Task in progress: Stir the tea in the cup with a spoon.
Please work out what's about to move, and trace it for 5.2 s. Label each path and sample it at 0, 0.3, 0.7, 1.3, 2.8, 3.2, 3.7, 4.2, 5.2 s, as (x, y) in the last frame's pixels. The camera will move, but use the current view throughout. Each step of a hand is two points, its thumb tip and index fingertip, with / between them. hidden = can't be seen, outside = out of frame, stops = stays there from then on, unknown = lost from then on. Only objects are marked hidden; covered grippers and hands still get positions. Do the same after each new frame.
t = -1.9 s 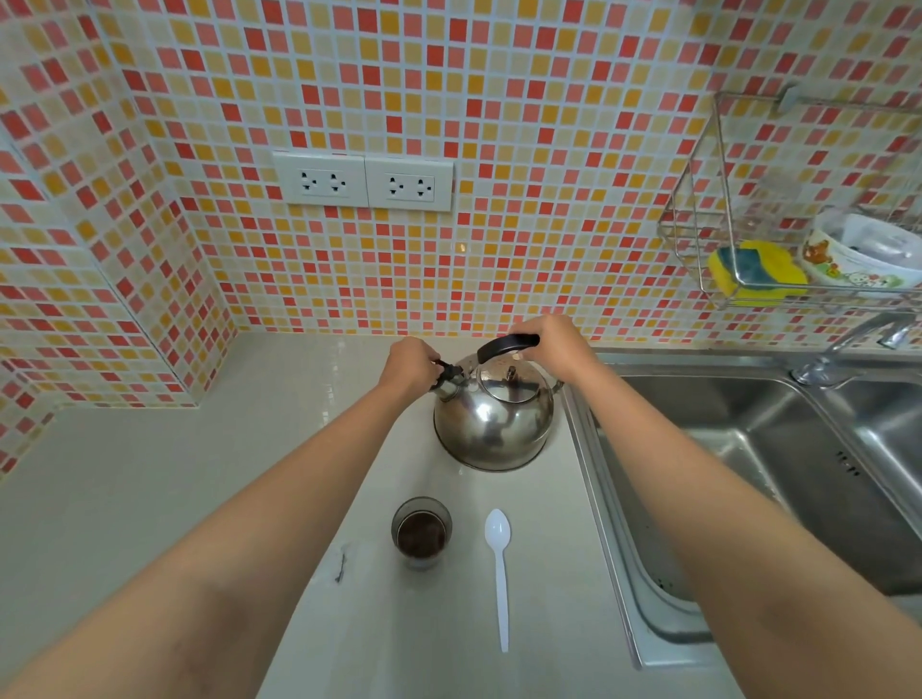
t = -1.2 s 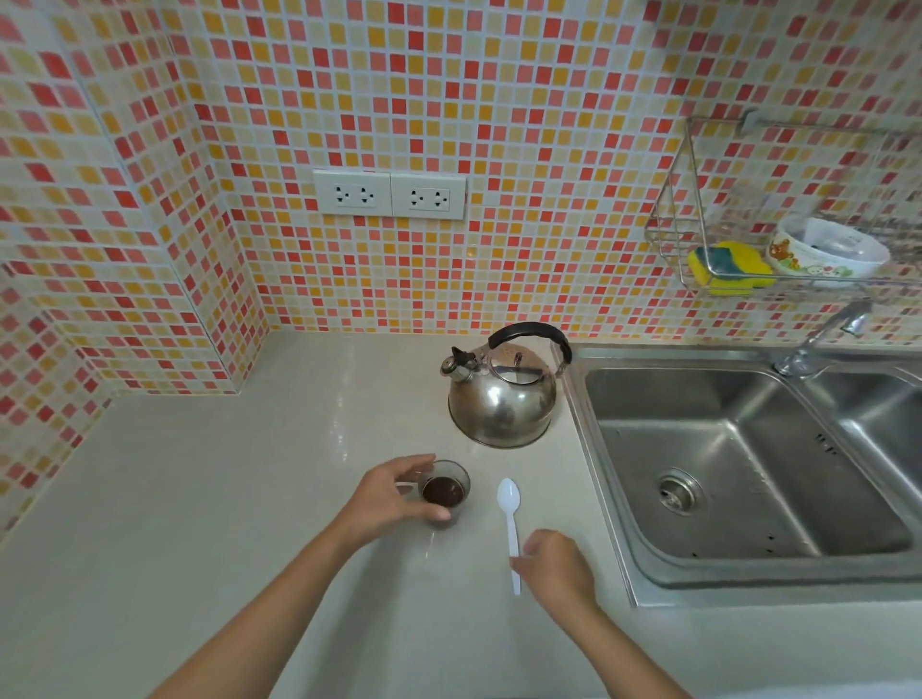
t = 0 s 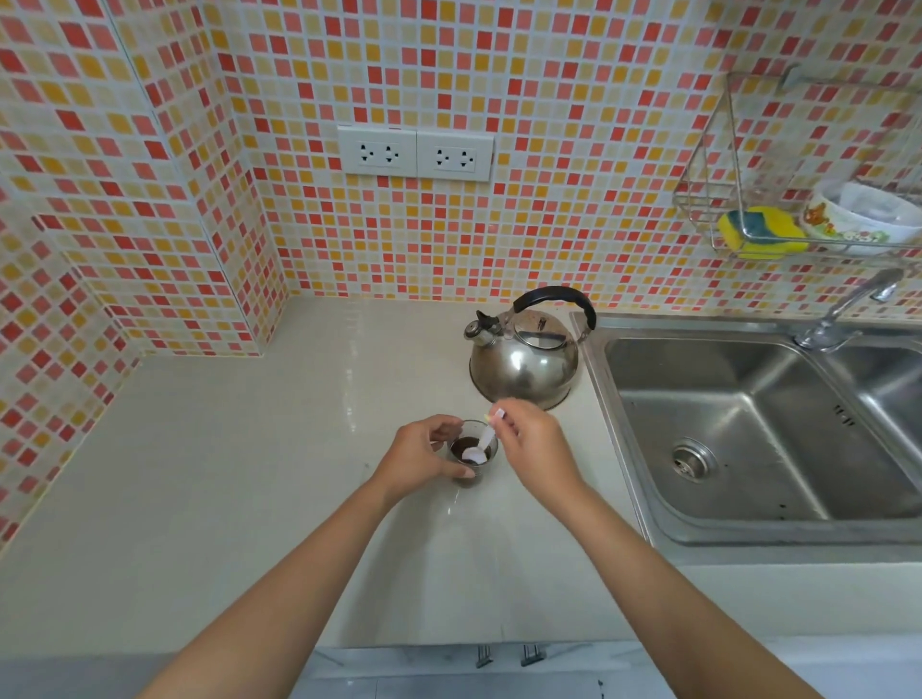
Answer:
left hand: (473, 479)/(461, 428) (472, 480)/(460, 428) (471, 480)/(463, 429) (471, 482)/(477, 439) (474, 480)/(478, 437) (474, 479)/(478, 440) (476, 479)/(482, 436) (478, 480)/(482, 434) (471, 479)/(470, 440)

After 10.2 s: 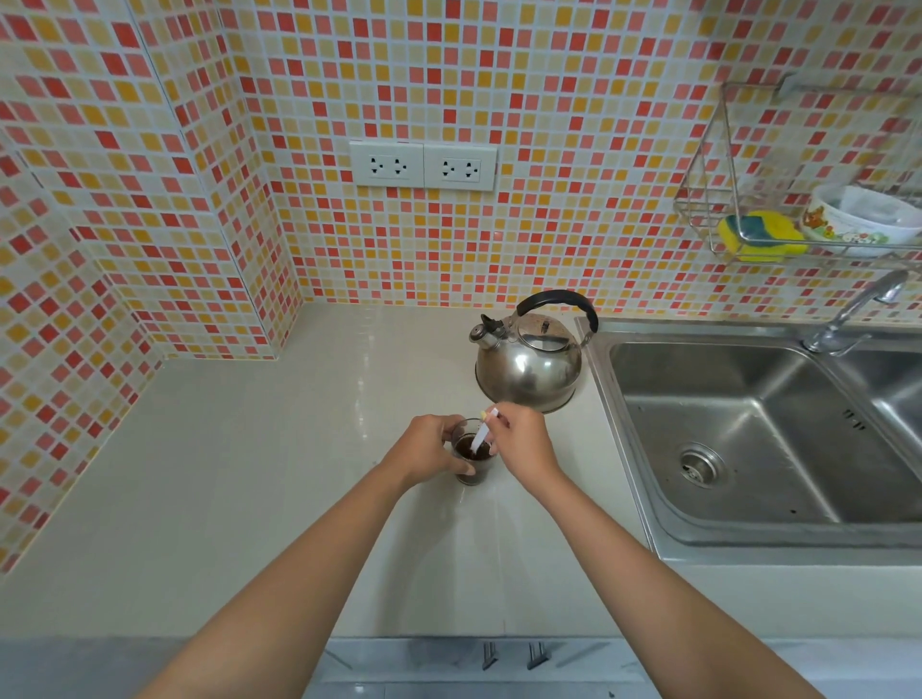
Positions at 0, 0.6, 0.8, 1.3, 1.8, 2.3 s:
right hand: (489, 415)/(485, 430) (504, 416)/(498, 433) (516, 420)/(501, 426) (520, 411)/(511, 425) (517, 426)/(507, 440) (504, 432)/(505, 437)

